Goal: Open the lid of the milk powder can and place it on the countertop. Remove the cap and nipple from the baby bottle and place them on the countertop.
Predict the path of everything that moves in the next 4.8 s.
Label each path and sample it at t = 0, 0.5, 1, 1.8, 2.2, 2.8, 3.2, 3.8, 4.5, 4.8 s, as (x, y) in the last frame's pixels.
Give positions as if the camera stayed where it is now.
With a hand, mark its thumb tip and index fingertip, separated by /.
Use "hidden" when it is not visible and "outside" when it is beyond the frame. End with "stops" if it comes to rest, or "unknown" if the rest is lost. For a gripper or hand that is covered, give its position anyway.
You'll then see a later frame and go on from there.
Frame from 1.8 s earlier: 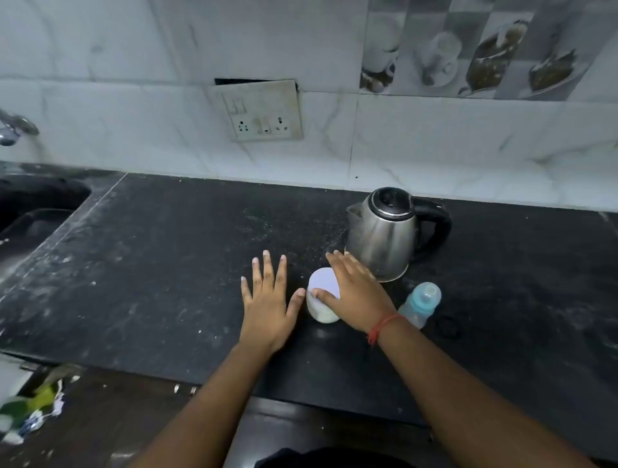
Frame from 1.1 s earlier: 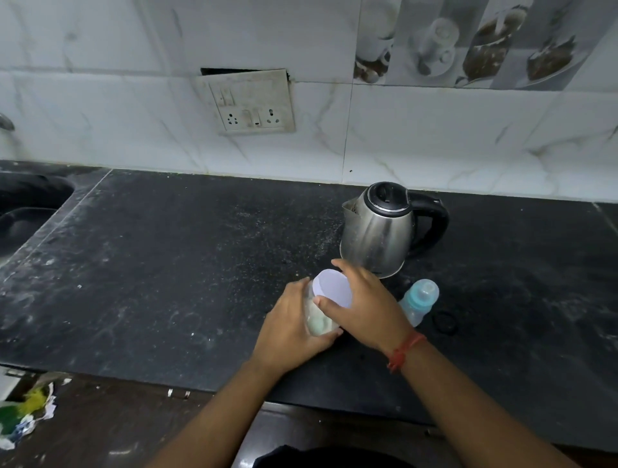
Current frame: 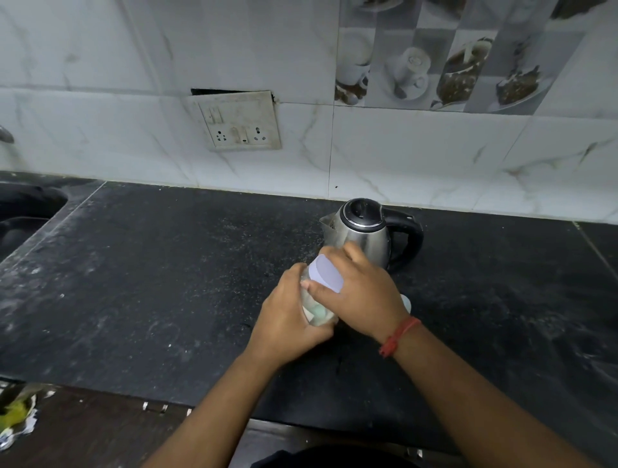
clear milk powder jar: (316, 303) (325, 313) (315, 296) (313, 304) (306, 304) (257, 299) (257, 302) (242, 299) stops
round lavender lid: (326, 273) (339, 284) (329, 270) (329, 282) (321, 282) (298, 310) (295, 314) stops
clear baby bottle: (405, 305) (405, 305) (405, 305) (405, 305) (405, 305) (405, 305) (405, 305) (405, 305) (388, 329) (378, 327)
left hand: (335, 319)/(314, 271) (335, 337)/(324, 269) (325, 321)/(310, 264) (324, 334)/(306, 273) (315, 333)/(300, 271) (265, 323)/(242, 283) (256, 328)/(238, 285) (293, 288)/(272, 239) (380, 338)/(372, 288) (384, 342)/(382, 308)
right hand: (304, 283)/(320, 252) (324, 293)/(312, 262) (330, 292)/(309, 242) (313, 297)/(319, 247) (322, 305)/(299, 255) (293, 327)/(308, 311) (290, 338)/(303, 310) (311, 307)/(324, 278) (387, 317)/(397, 303) (386, 309)/(389, 304)

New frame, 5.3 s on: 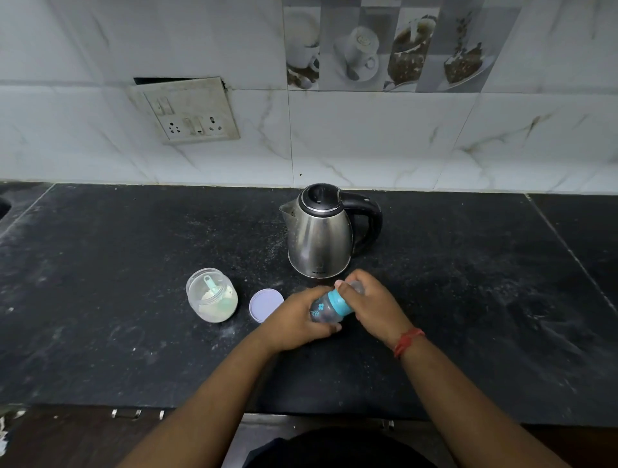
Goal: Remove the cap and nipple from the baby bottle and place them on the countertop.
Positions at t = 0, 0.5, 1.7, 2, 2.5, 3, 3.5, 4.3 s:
clear baby bottle: (324, 310) (302, 310) (344, 298) (341, 309) (344, 288) (340, 299) (336, 299) (330, 300)
clear bottle cap: (353, 290) (385, 299) (393, 307) stops
bottle nipple with blue ring: (339, 302) (311, 285) (362, 271) (362, 272) (356, 254) (349, 258) (344, 262) (339, 263)
left hand: (338, 328)/(337, 298) (318, 311)/(313, 282) (353, 311)/(350, 284) (361, 319)/(357, 312) (363, 299)/(359, 283) (362, 305)/(356, 288) (356, 308)/(353, 285) (348, 309)/(346, 285)
right hand: (337, 283)/(345, 294) (381, 306)/(384, 283) (337, 269)/(330, 266) (344, 283)/(338, 277) (348, 250)/(336, 256) (359, 262)/(351, 234) (353, 269)/(347, 241) (342, 266)/(331, 257)

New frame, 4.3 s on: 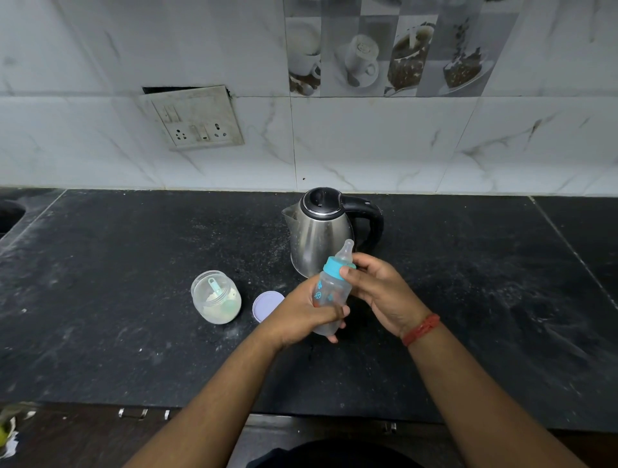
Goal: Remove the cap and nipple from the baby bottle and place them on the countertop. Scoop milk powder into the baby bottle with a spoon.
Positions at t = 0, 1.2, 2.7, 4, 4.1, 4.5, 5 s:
clear milk powder jar: (216, 297) (216, 297) (216, 297) (225, 298) (234, 294) (272, 281) (285, 275)
clear baby bottle: (330, 301) (314, 300) (308, 307) stops
bottle nipple with blue ring: (339, 265) (348, 306) hidden (349, 313) stops
small mint green scoop: (216, 289) (216, 289) (216, 289) (230, 297) (239, 293) (277, 283) (291, 281)
left hand: (348, 311)/(346, 287) (323, 316)/(315, 289) (279, 282)/(263, 251) (240, 317)/(223, 276) (250, 312)/(233, 270) (286, 302)/(273, 256) (302, 295)/(284, 250)
right hand: (341, 268)/(331, 259) (342, 312)/(347, 298) (313, 282)/(321, 251) (248, 289)/(240, 272) (253, 291)/(243, 284) (287, 275)/(284, 266) (303, 272)/(300, 266)

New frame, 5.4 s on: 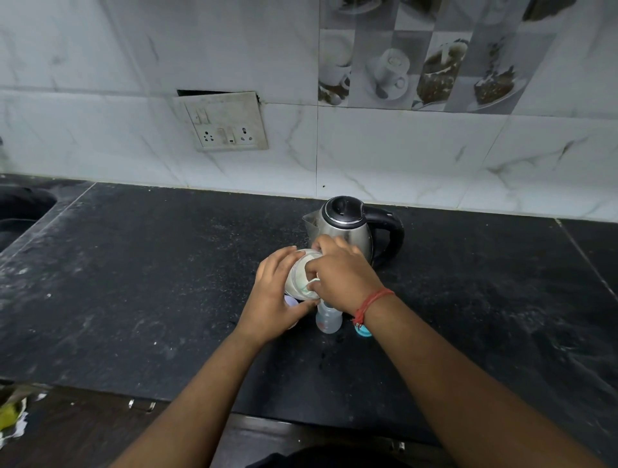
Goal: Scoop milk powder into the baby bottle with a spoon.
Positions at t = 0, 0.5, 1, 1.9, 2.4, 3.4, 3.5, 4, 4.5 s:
clear milk powder jar: (301, 276) (296, 276) (294, 280) (235, 287) (227, 292) stops
clear baby bottle: (329, 317) (329, 317) (329, 317) (329, 317) (329, 315) (329, 311) (330, 310) (332, 295) (328, 290)
small mint green scoop: (310, 284) (302, 273) (311, 280) (256, 273) (257, 271) (354, 270) (359, 272) (360, 279) (346, 283)
left hand: (317, 299)/(302, 254) (306, 300)/(290, 253) (303, 304)/(285, 257) (251, 304)/(230, 267) (240, 310)/(219, 275) (335, 327)/(325, 286) (337, 326)/(334, 292) (344, 311)/(339, 279) (340, 304)/(336, 274)
right hand: (306, 283)/(307, 278) (314, 266)/(320, 271) (318, 273)/(325, 278) (274, 273)/(278, 280) (277, 274)/(277, 280) (370, 278)/(369, 280) (374, 280)/(373, 282) (376, 283)/(374, 289) (357, 283)/(361, 290)

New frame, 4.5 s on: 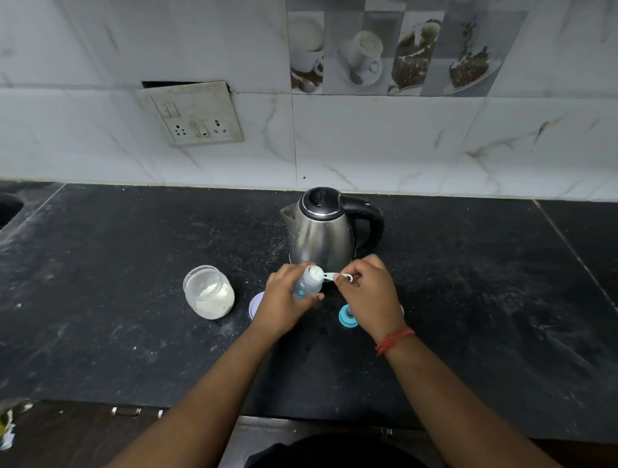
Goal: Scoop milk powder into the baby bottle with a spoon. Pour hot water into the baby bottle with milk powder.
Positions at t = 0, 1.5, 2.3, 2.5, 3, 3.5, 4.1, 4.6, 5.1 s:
clear baby bottle: (308, 284) (312, 302) stops
small mint green scoop: (324, 276) (345, 270) (295, 261) (256, 262) (205, 287) (211, 294) stops
left hand: (322, 297)/(316, 267) (322, 313)/(317, 289) (267, 288)/(251, 256) (224, 290)/(205, 259) (191, 303)/(172, 271) (199, 292)/(181, 261) (292, 290)/(285, 256) (321, 307)/(310, 273) (318, 316)/(315, 289)
right hand: (337, 275)/(341, 283) (364, 276)/(363, 282) (314, 265)/(315, 274) (272, 264)/(275, 271) (206, 274)/(214, 272) (221, 266)/(229, 264) (338, 254)/(342, 251) (370, 228)/(384, 214) (365, 243)/(367, 238)

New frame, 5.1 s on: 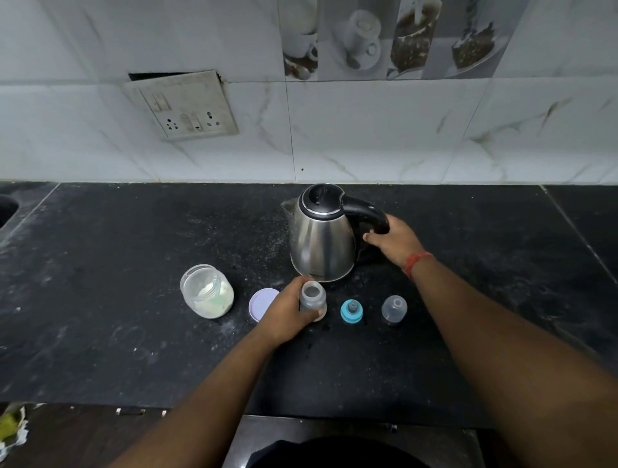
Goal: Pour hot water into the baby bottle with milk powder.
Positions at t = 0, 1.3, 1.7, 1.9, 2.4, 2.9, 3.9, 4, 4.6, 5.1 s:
clear baby bottle: (313, 300) (273, 228) (279, 237) (284, 241) (282, 243) (284, 243) (287, 240) (286, 239) (288, 236) (290, 234)
steel electric kettle: (323, 234) (353, 235) (371, 243) (376, 243) (374, 236) (378, 228) (377, 214) (377, 213) (377, 205) (375, 201)
left hand: (319, 312)/(315, 285) (290, 240)/(274, 213) (296, 250)/(278, 219) (298, 254)/(283, 223) (295, 255)/(278, 224) (300, 255)/(283, 223) (304, 252)/(285, 222) (303, 252)/(287, 220) (311, 249)/(281, 223) (308, 245)/(287, 221)
right hand: (366, 237)/(368, 232) (410, 213)/(410, 203) (421, 203)/(428, 200) (427, 199)/(432, 193) (413, 172)/(424, 174) (417, 152)/(422, 153) (411, 131)/(408, 130) (410, 131)/(409, 130) (403, 126)/(404, 124) (400, 122)/(401, 120)

